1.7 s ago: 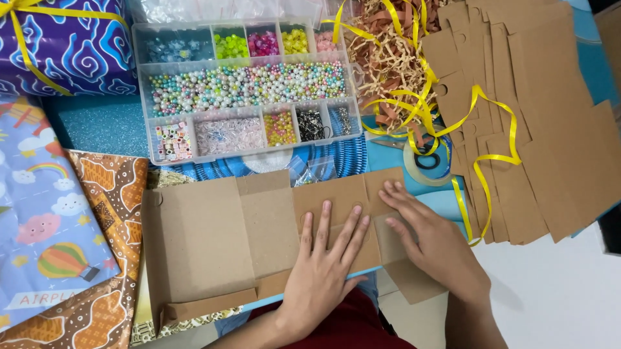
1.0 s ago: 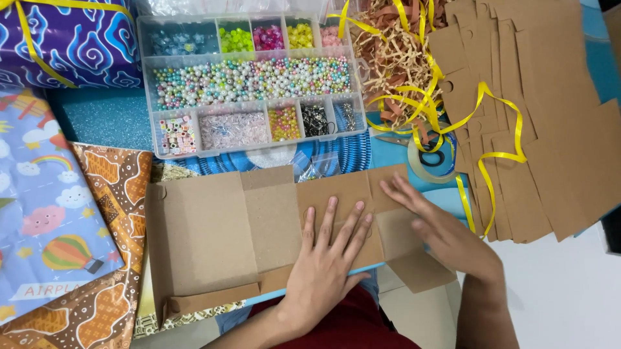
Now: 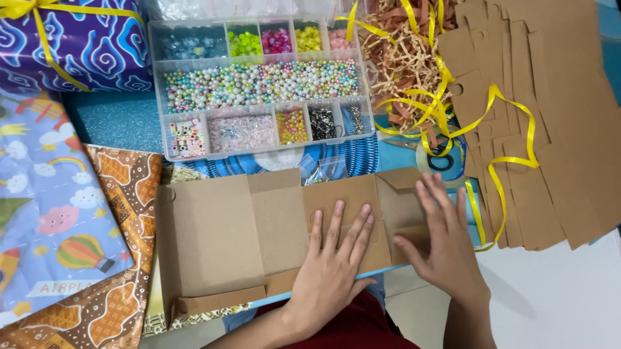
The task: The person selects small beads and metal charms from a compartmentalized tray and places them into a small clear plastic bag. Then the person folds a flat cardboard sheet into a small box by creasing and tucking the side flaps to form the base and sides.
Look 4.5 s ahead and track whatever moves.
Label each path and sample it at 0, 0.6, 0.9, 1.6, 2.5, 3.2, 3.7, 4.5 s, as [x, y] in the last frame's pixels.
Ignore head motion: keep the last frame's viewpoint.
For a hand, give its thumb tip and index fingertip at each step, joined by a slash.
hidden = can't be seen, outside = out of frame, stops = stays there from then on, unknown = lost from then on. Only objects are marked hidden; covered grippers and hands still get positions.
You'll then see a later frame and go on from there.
left hand: [377, 283]/[375, 217] [348, 253]/[363, 217] [304, 231]/[279, 171] [334, 263]/[290, 197] [224, 212]/[222, 173] [244, 218]/[196, 178] [274, 246]/[235, 199] [277, 241]/[200, 199]
right hand: [392, 238]/[412, 186] [355, 233]/[348, 191] [350, 235]/[343, 194] [346, 240]/[346, 193] [347, 241]/[344, 195] [350, 240]/[348, 194] stops

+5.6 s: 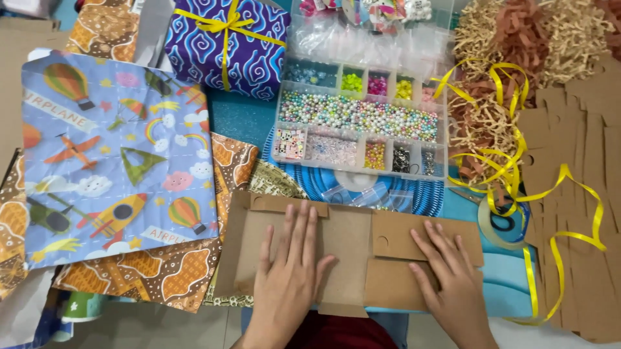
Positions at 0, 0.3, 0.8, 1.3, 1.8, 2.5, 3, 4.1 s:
brown cardboard box blank: [347, 257] [351, 257] [342, 257] [332, 252] [334, 254] [367, 259] [339, 253] [382, 257]
left hand: [334, 255]/[309, 209] [242, 272]/[190, 239] [250, 291]/[198, 238] [258, 284]/[285, 268] [278, 296]/[288, 270] [351, 306]/[334, 249] [298, 296]/[307, 289] [380, 319]/[354, 245]
right hand: [416, 266]/[417, 231] [499, 285]/[537, 258] [403, 265]/[401, 227] [391, 262]/[386, 230] [343, 243]/[344, 203] [341, 263]/[337, 232] [337, 330]/[336, 250] [473, 259]/[483, 232]

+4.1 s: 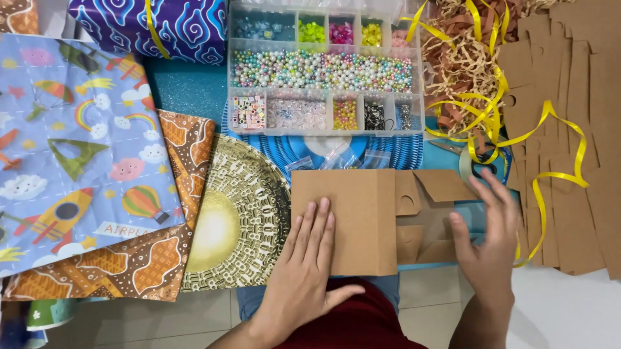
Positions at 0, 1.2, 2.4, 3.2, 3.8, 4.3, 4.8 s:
brown cardboard box blank: [364, 221] [370, 217] [298, 222] [302, 210] stops
left hand: [367, 283]/[333, 213] [383, 273]/[376, 207] [358, 255]/[340, 225] [377, 261]/[376, 257] [376, 256]/[392, 249] [401, 269]/[391, 258] [382, 223]/[365, 203]
right hand: [458, 212]/[467, 182] [426, 213]/[432, 180] [469, 235]/[479, 216] [404, 257]/[396, 249] [413, 267]/[421, 257] [410, 268]/[412, 260] [434, 167]/[421, 160]

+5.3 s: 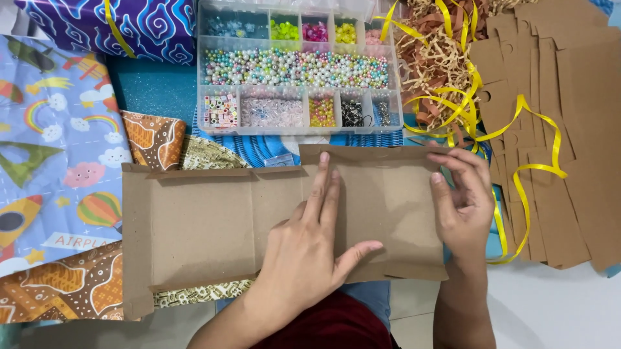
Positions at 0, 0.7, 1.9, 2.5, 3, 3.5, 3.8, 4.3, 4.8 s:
left hand: [382, 244]/[336, 174] [382, 260]/[369, 209] [394, 269]/[399, 251] [375, 261]/[384, 247] [351, 261]/[369, 257] [351, 260]/[363, 259] [363, 257]/[370, 261] [369, 264]/[394, 257] [387, 264]/[382, 267]
right hand: [436, 174]/[432, 160] [413, 201]/[382, 197] [408, 258]/[407, 253] [398, 271]/[400, 278] [396, 272]/[396, 279] [392, 273]/[391, 282] [395, 275]/[394, 281] stops

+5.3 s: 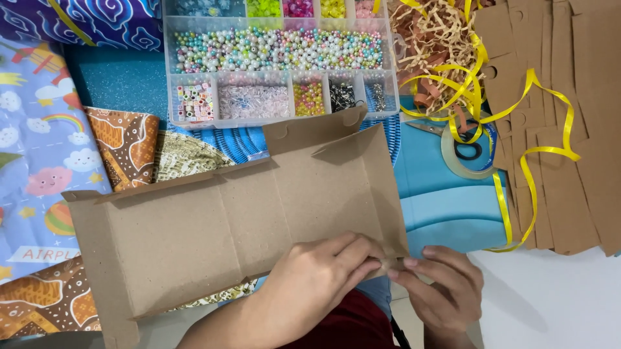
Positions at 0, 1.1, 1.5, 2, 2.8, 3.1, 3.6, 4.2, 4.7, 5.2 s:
brown cardboard box blank: [255, 221] [255, 224] [254, 221] [258, 222] [286, 219] [286, 217] [267, 212] [290, 210] [308, 205] [300, 209]
left hand: [377, 265]/[382, 261] [339, 279]/[340, 257] [299, 290]/[278, 247] [256, 275]/[240, 274] [305, 305]/[318, 283] [305, 301]/[317, 279] [252, 268]/[247, 272] [305, 276]/[299, 274] [310, 295]/[320, 269] [315, 273]/[315, 273]
right hand: [395, 267]/[393, 269] [395, 256]/[395, 250] [395, 260]/[399, 247] [347, 260]/[354, 257] [345, 265]/[341, 262] [346, 262]/[343, 267] [377, 262]/[352, 272] [335, 272]/[338, 280] [339, 271]/[342, 279] [337, 283]/[334, 300]

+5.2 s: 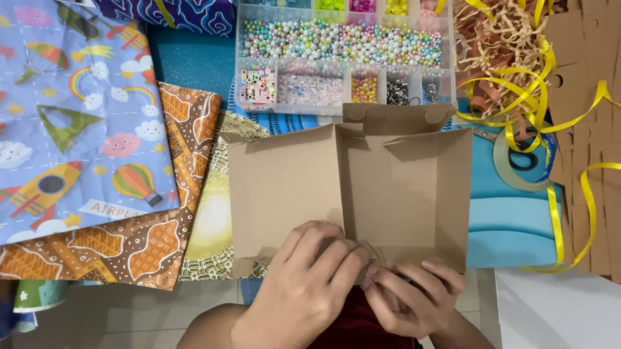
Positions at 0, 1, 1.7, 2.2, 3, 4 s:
brown cardboard box blank: [347, 194] [348, 191] [349, 191] [349, 193] [343, 195] [394, 145]
left hand: [360, 255]/[358, 256] [354, 253]/[361, 251] [351, 275]/[369, 250] [355, 263]/[364, 255] [382, 307]/[376, 296] [331, 246]/[303, 205]
right hand: [374, 273]/[369, 289] [377, 271]/[373, 288] [379, 267]/[374, 273] [375, 263]/[382, 263] [438, 172]/[461, 99] [450, 207]/[474, 186]

